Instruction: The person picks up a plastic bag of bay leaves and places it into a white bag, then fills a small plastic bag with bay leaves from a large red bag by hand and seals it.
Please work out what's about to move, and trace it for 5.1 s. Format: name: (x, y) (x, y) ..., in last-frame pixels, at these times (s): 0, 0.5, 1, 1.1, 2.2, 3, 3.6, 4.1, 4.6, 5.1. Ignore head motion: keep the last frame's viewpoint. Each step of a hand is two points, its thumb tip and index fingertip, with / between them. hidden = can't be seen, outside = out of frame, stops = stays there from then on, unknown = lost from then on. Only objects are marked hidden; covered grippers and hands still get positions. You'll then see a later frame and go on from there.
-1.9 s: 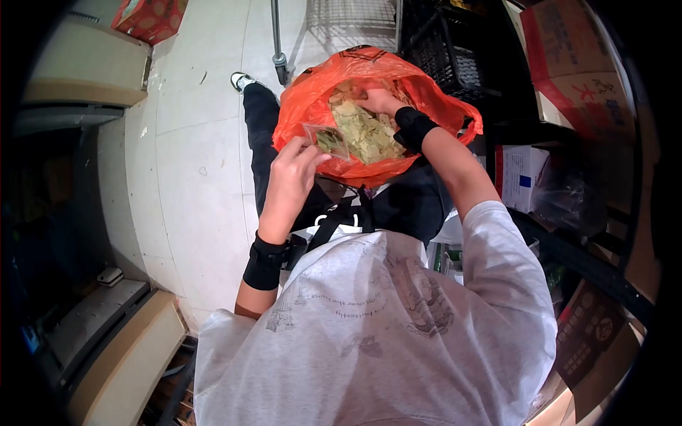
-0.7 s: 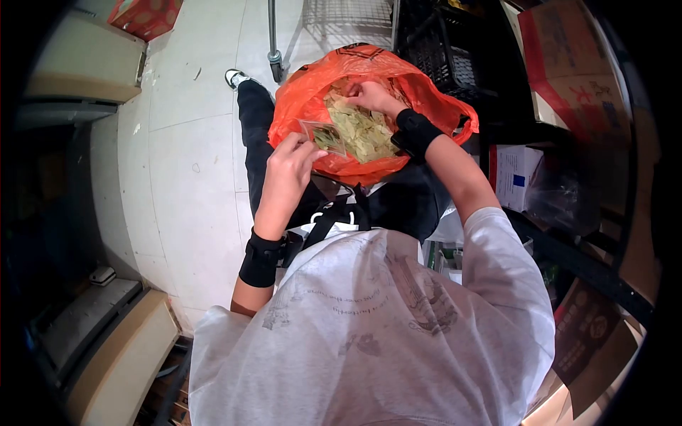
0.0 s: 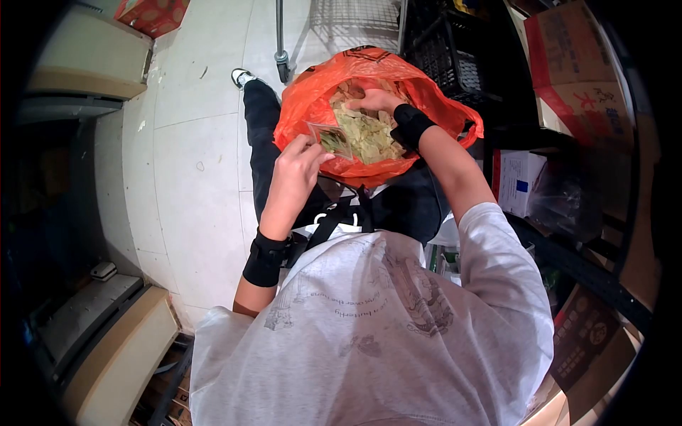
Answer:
small clear zip bag: (331, 141) (331, 141) (335, 135) (337, 134) (375, 126) (367, 122) (353, 119) (344, 130) (342, 129) (350, 127)
handful of bay leaves: hidden (350, 105) (371, 100) (374, 101) (377, 113) (369, 115) hidden hidden hidden hidden
handful of bay leaves: hidden hidden hidden hidden hidden hidden hidden hidden (396, 142) (403, 128)
left hand: (330, 154)/(322, 151) (328, 154)/(320, 151) (330, 149)/(324, 145) (333, 146)/(326, 142) (366, 132)/(364, 127) (358, 128)/(355, 125) (346, 130)/(343, 125) (340, 143)/(334, 137) (339, 140)/(332, 134) (345, 134)/(342, 130)
right hand: (345, 105)/(350, 87) (345, 116)/(346, 98) (365, 105)/(374, 94) (368, 106)/(377, 97) (381, 127)/(395, 109) (380, 114)/(382, 106) (395, 133)/(398, 125) (393, 160)/(391, 141) (397, 155)/(402, 146) (405, 134)/(414, 128)

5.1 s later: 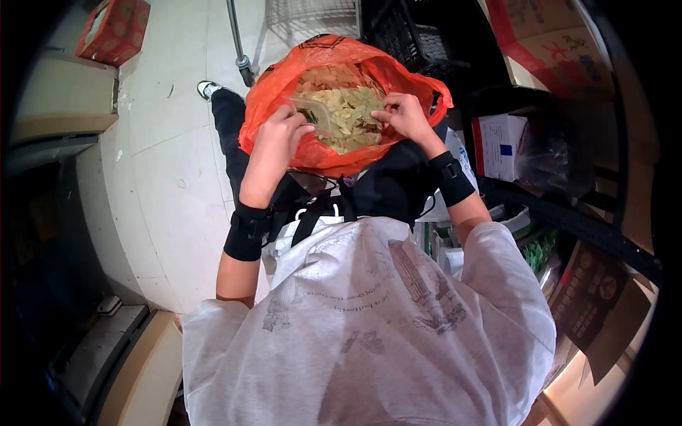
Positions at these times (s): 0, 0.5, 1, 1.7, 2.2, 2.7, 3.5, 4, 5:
small clear zip bag: (312, 117) (336, 116) (336, 117) (338, 116) (335, 117) (331, 116) (307, 119) (302, 121) (303, 145)
handful of bay leaves: (370, 110) (361, 80) (339, 92) (338, 104) (337, 106) hidden hidden hidden hidden
left hand: (309, 126)/(304, 122) (330, 118)/(324, 113) (329, 118)/(321, 113) (332, 119)/(324, 113) (329, 118)/(321, 112) (326, 125)/(320, 119) (305, 130)/(299, 124) (296, 138)/(291, 134) (297, 162)/(292, 158)
right hand: (373, 115)/(382, 108) (363, 96)/(377, 108) (347, 110)/(361, 106) (345, 110)/(355, 102) (353, 105)/(357, 100) (348, 99)/(343, 86) (385, 92)/(375, 93) (377, 90)/(369, 91) (319, 128)/(335, 120)

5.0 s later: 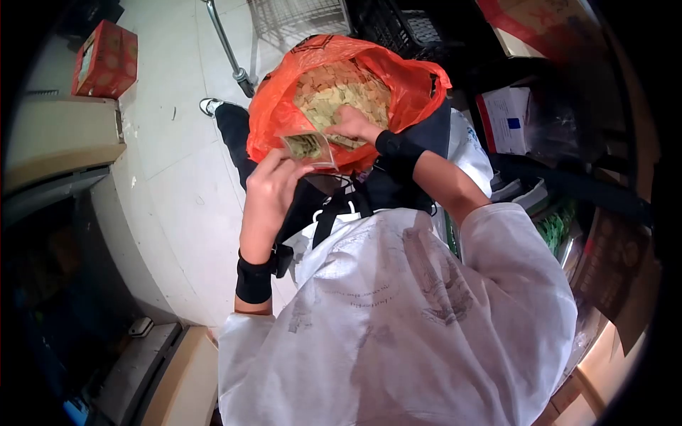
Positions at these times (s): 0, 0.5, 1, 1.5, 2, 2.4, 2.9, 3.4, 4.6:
small clear zip bag: (308, 148) (287, 152) (289, 149) (286, 147) (306, 124) (311, 125) (308, 123) (329, 111) (341, 113)
handful of bay leaves: hidden hidden hidden hidden hidden hidden hidden (369, 72) (341, 100)
left hand: (305, 166)/(299, 162) (284, 167)/(275, 165) (288, 164)/(277, 163) (284, 162)/(276, 159) (306, 139)/(298, 135) (314, 139)/(303, 135) (310, 135)/(298, 132) (329, 120)/(320, 116) (337, 114)/(329, 110)
right hand: (324, 128)/(339, 118) (320, 131)/(323, 111) (322, 138)/(325, 121) (341, 98)/(350, 94) (349, 100)/(359, 93) (334, 118)/(347, 101) (333, 100)/(342, 93) (368, 70)/(375, 77) (348, 103)/(352, 100)

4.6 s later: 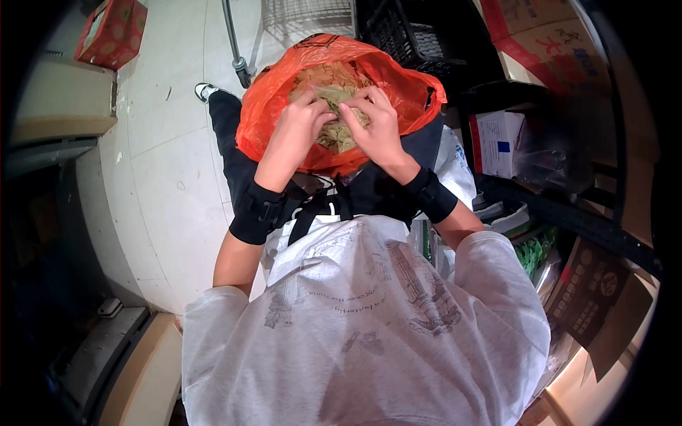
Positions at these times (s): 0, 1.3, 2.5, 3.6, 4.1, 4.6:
small clear zip bag: (335, 113) (303, 109) (322, 107) (330, 108) (330, 113) (332, 117)
handful of bay leaves: hidden hidden (377, 84) (332, 99) (330, 99) hidden
left hand: (330, 113)/(324, 108) (296, 125)/(288, 121) (316, 114)/(308, 110) (328, 115)/(320, 107) (326, 119)/(326, 111) (322, 123)/(319, 114)
right hand: (343, 104)/(348, 101) (343, 140)/(348, 117) (373, 83)/(385, 79) (348, 87)/(347, 79) (326, 102)/(318, 87) (327, 103)/(328, 98)

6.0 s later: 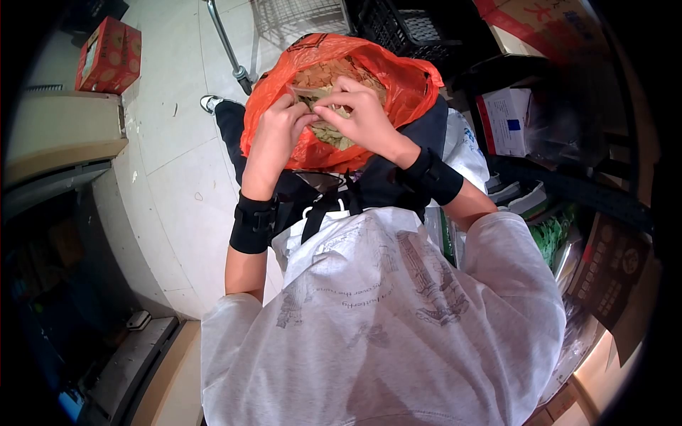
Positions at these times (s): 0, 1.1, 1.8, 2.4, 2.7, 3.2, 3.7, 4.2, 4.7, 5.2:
small clear zip bag: (320, 111) (326, 118) (315, 114) (293, 113) (291, 117) (300, 129) (294, 128) (300, 127) (307, 121) (311, 117)
left hand: (312, 115)/(307, 109) (318, 127)/(315, 120) (309, 126)/(305, 119) (293, 126)/(284, 123) (287, 131)/(279, 129) (294, 145)/(289, 142) (285, 142)/(280, 140) (301, 139)/(294, 137) (308, 132)/(298, 128) (311, 126)/(302, 122)
right hand: (318, 108)/(317, 100) (315, 108)/(313, 100) (342, 88)/(349, 85) (354, 94)/(354, 81) (350, 91)/(355, 75) (349, 97)/(353, 77) (352, 93)/(352, 79) (343, 98)/(347, 94) (351, 98)/(357, 97) (345, 83)/(347, 87)

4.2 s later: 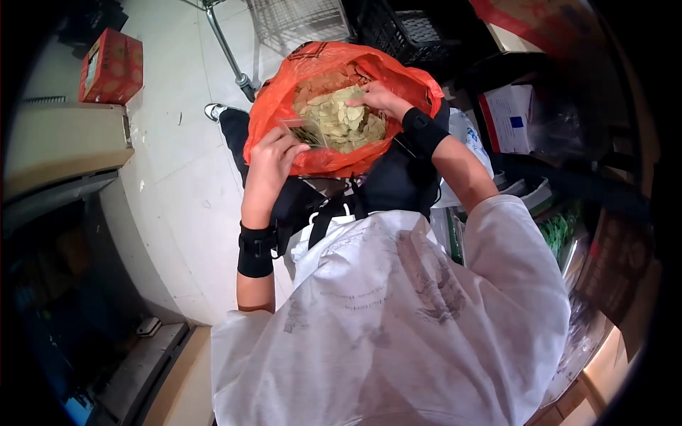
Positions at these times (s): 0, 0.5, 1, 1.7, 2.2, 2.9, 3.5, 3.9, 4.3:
small clear zip bag: (304, 134) (310, 128) (314, 124) (315, 122) (318, 120) (315, 120) (307, 123) (304, 136) (304, 126)
handful of bay leaves: (354, 97) (356, 100) (353, 84) (310, 113) (316, 109) hidden hidden hidden hidden
left hand: (305, 146)/(298, 144) (311, 139)/(302, 135) (314, 133)/(305, 129) (315, 130)/(311, 123) (317, 128)/(307, 125) (317, 130)/(310, 124) (306, 136)/(298, 131) (302, 142)/(294, 139) (306, 138)/(296, 135)
right hand: (345, 102)/(349, 98) (353, 102)/(360, 101) (346, 89)/(348, 92) (320, 120)/(322, 110) (329, 113)/(329, 104) (327, 112)/(325, 103) (365, 90)/(364, 86) (357, 117)/(354, 102) (365, 114)/(367, 103)

